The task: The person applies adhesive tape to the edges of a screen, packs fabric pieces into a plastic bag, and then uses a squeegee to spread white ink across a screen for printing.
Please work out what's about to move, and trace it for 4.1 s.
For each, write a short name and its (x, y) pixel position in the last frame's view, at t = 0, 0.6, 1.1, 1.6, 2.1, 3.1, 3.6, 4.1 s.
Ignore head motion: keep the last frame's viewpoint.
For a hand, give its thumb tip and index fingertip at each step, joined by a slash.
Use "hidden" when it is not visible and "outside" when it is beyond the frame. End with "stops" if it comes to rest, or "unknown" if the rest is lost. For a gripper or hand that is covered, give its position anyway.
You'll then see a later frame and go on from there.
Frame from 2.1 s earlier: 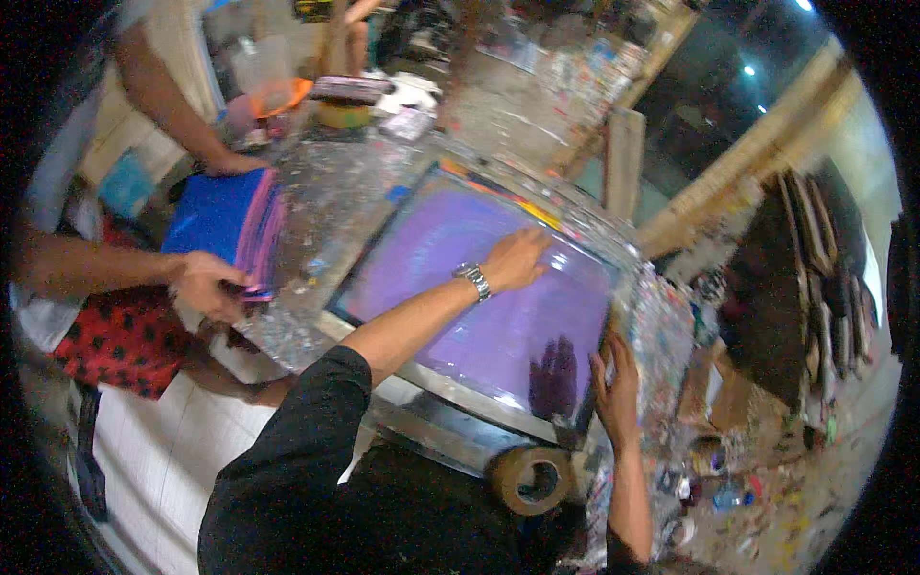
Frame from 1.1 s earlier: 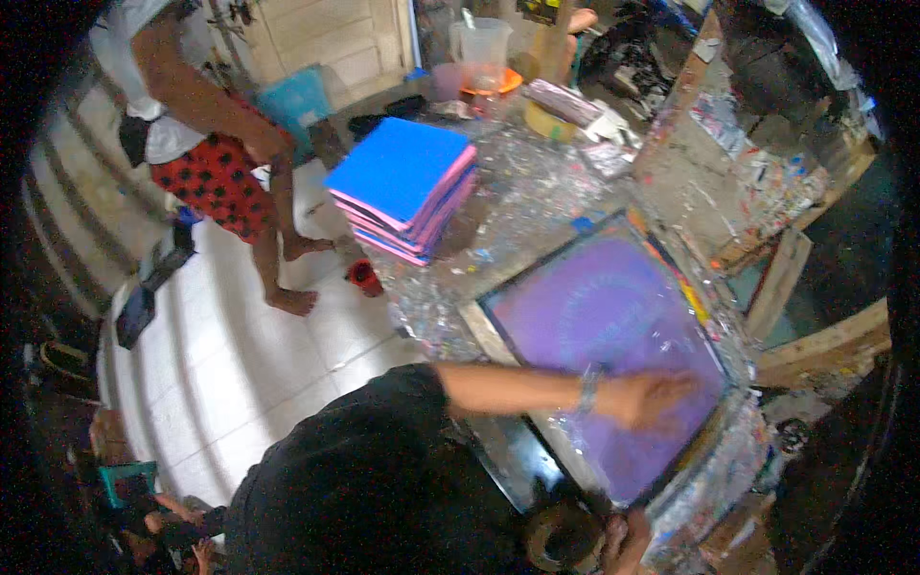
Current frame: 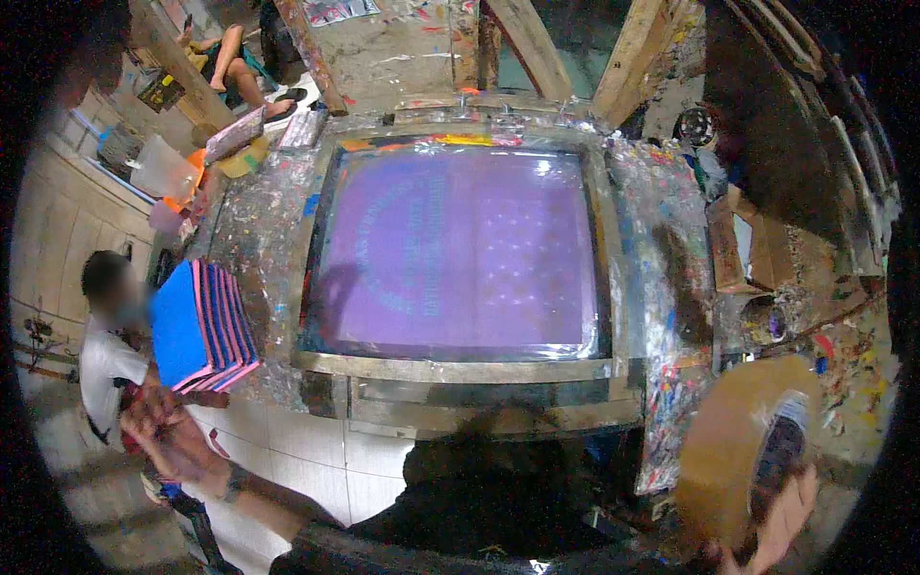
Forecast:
roll of clear brownish tape: (747, 453) (578, 420) (581, 414) (581, 414) (581, 414) (586, 420) (555, 435) (659, 441)
strip of clear tape: hidden hidden (499, 363) (512, 159) stops
left hand: (136, 426)/(142, 423) (227, 321)/(208, 284) (317, 246)/(316, 219) (431, 151)/(409, 140) (436, 159)/(424, 143) (563, 472)/(576, 409) (509, 429)/(511, 416) (162, 381)/(161, 365)
right hand: (682, 506)/(709, 464) (557, 460)/(540, 438) (618, 385)/(661, 320) (592, 151)/(615, 129) (578, 160)/(577, 130) (588, 461)/(599, 440) (564, 481)/(565, 451) (653, 492)/(682, 445)

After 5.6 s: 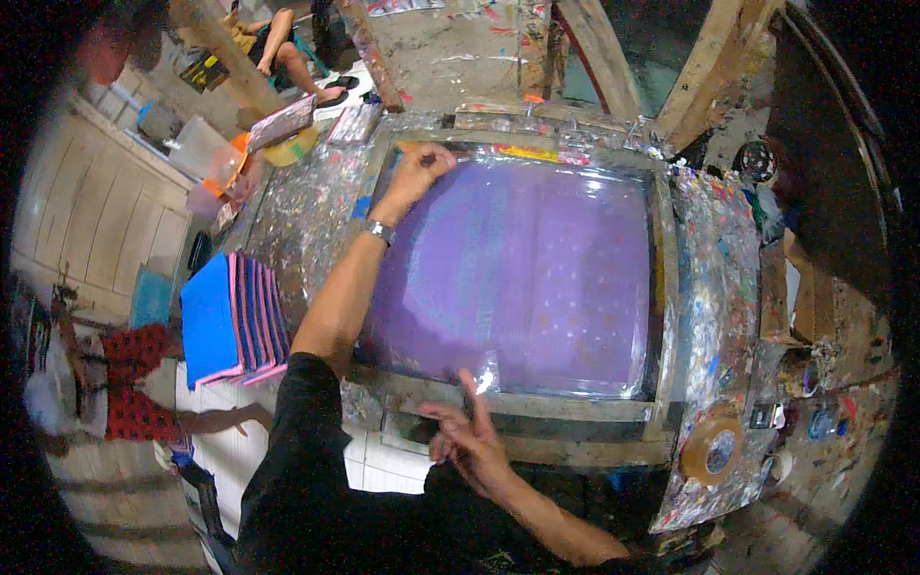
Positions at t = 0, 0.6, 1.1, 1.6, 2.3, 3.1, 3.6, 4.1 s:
roll of clear brownish tape: (713, 447) (713, 447) (732, 450) hidden hidden hidden hidden hidden
left hand: (456, 164)/(451, 164) (451, 339)/(460, 261) (504, 397)/(500, 331) (535, 390)/(525, 332) (524, 375)/(511, 337) (459, 423)/(444, 398) (488, 397)/(470, 376) (467, 333)/(437, 321)
right hand: (448, 422)/(460, 375) (410, 412)/(424, 364) (677, 463)/(706, 452) (723, 430)/(738, 421) (394, 481)/(381, 452) (210, 452)/(190, 383) (626, 382)/(643, 367) (633, 362)/(641, 360)

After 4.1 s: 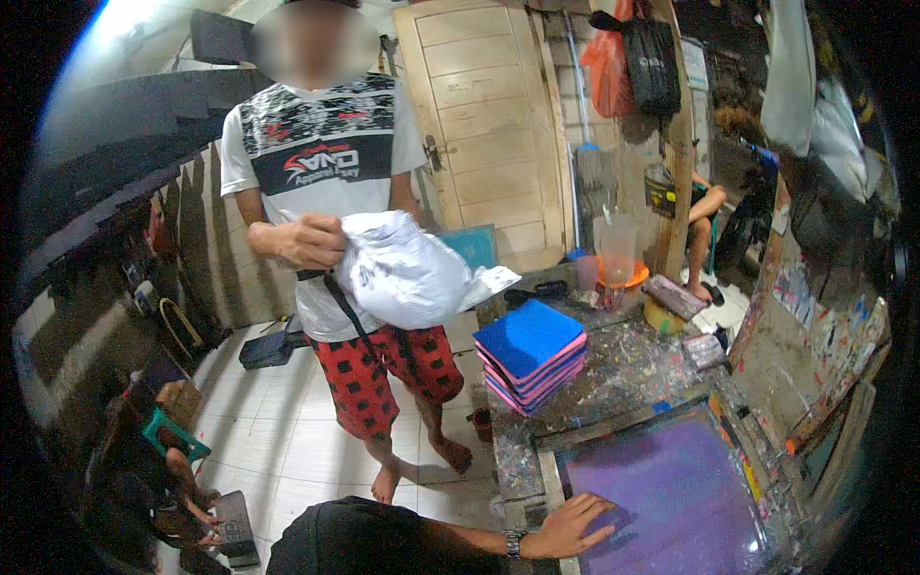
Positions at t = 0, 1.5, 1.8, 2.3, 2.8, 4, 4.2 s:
white plastic bag with black writing: (405, 273) (405, 273) (405, 273) (426, 279) (453, 266) (458, 291) (455, 302)
left hand: (611, 527)/(609, 504) (616, 513)/(618, 492) (404, 387)/(403, 383) (305, 259)/(300, 249) (359, 275)/(363, 269) (368, 272)/(375, 252) (360, 263)/(362, 246)
right hand: outside (586, 572)/(609, 558) (485, 439)/(479, 432) (349, 218)/(363, 205) (346, 299)/(340, 294) (365, 266)/(376, 266) (380, 263)/(395, 258)

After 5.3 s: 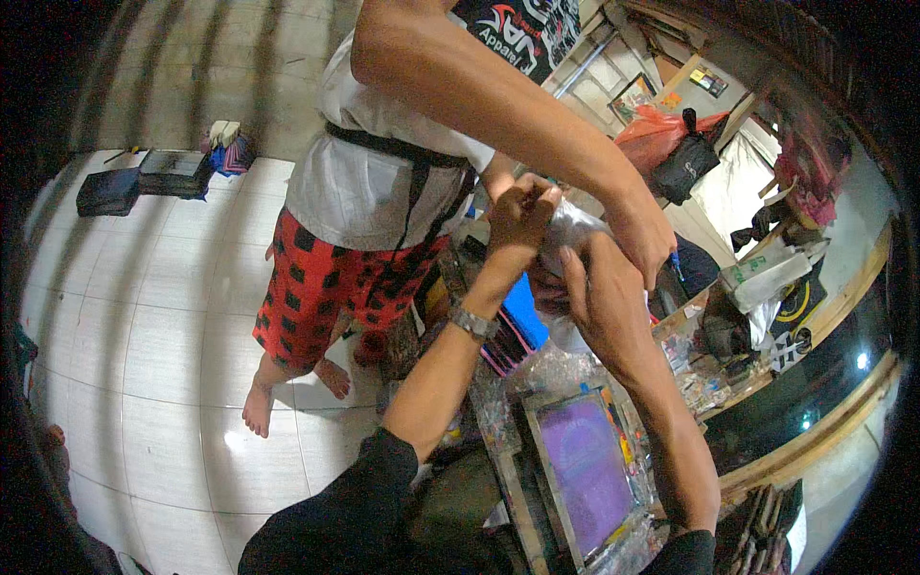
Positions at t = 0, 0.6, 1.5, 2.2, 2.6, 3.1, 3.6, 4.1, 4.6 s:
white plastic bag with black writing: (578, 280) (584, 302) (590, 299) (606, 283) (607, 285) (585, 269) (585, 299) (585, 302) (581, 276)
left hand: (552, 192)/(549, 194) (558, 196)/(556, 199) (567, 206)/(561, 205) (578, 205)/(571, 198) (571, 197)/(567, 194) (562, 198)/(559, 198) (553, 205)/(544, 204) (542, 217)/(541, 193) (558, 219)/(555, 193)
right hand: (569, 260)/(585, 259) (567, 250)/(580, 247) (584, 248)/(591, 252) (590, 225)/(604, 217) (558, 273)/(549, 275) (587, 232)/(594, 216) (566, 230)/(579, 226) (560, 209)/(564, 199) (576, 221)/(582, 216)

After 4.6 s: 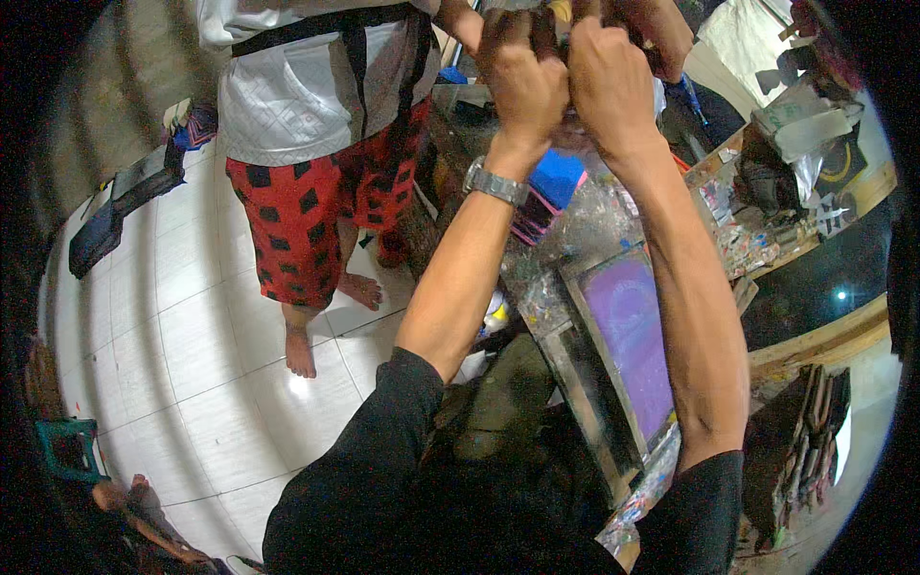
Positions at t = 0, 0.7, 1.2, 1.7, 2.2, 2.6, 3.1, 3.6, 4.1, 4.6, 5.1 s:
white plastic bag with black writing: (597, 122) (592, 108) (597, 76) (596, 99) (603, 146) (587, 142) (681, 135) (689, 159) (652, 201) (595, 220) (529, 269)
left hand: (548, 51)/(536, 22) (562, 27)/(556, 13) outside outside (554, 41)/(518, 27) (570, 104)/(544, 85) (707, 77)/(682, 57) (716, 101)/(681, 70) (725, 130)/(692, 103) (615, 142)/(576, 132) (544, 159)/(512, 194)
right hand: (573, 50)/(580, 44) (583, 86)/(590, 57) (593, 129)/(607, 117) (594, 171)/(608, 165) (558, 199)/(561, 183) (540, 187)/(544, 173) (721, 129)/(708, 130) (742, 120)/(730, 112) (657, 74)/(649, 68) (602, 262)/(611, 216) (556, 246)/(563, 241)

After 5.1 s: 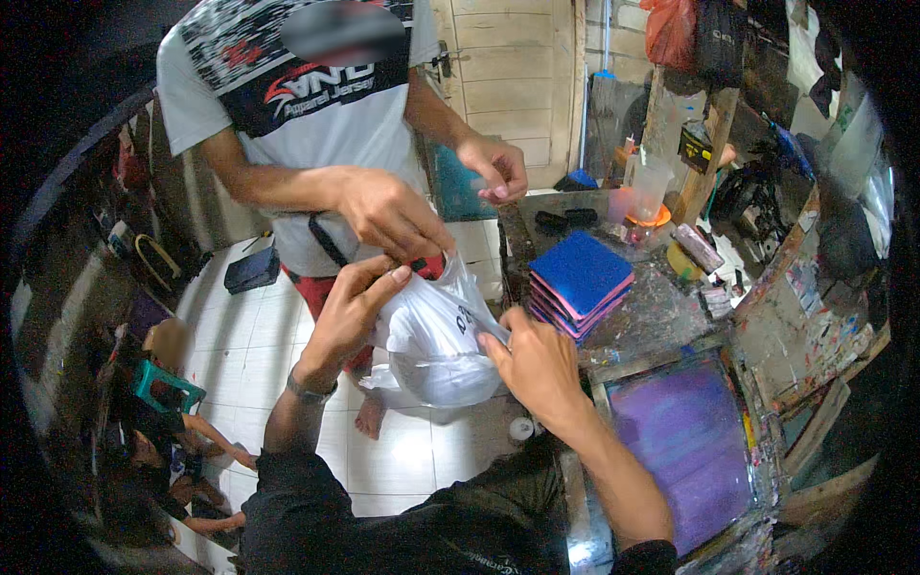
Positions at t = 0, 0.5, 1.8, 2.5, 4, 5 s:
white plastic bag with black writing: (436, 342) (431, 367) (380, 427) (384, 429) (385, 434) (335, 403)
left hand: (410, 267)/(404, 289) (393, 325)/(394, 341) (342, 406)/(348, 416) (345, 407)/(350, 416) (348, 423)/(351, 425) (301, 428)/(299, 434)
right hand: (495, 333)/(514, 330) (480, 337)/(490, 339) (407, 382)/(418, 379) (408, 385)/(419, 382) (435, 418)/(442, 420) (391, 419)/(399, 413)

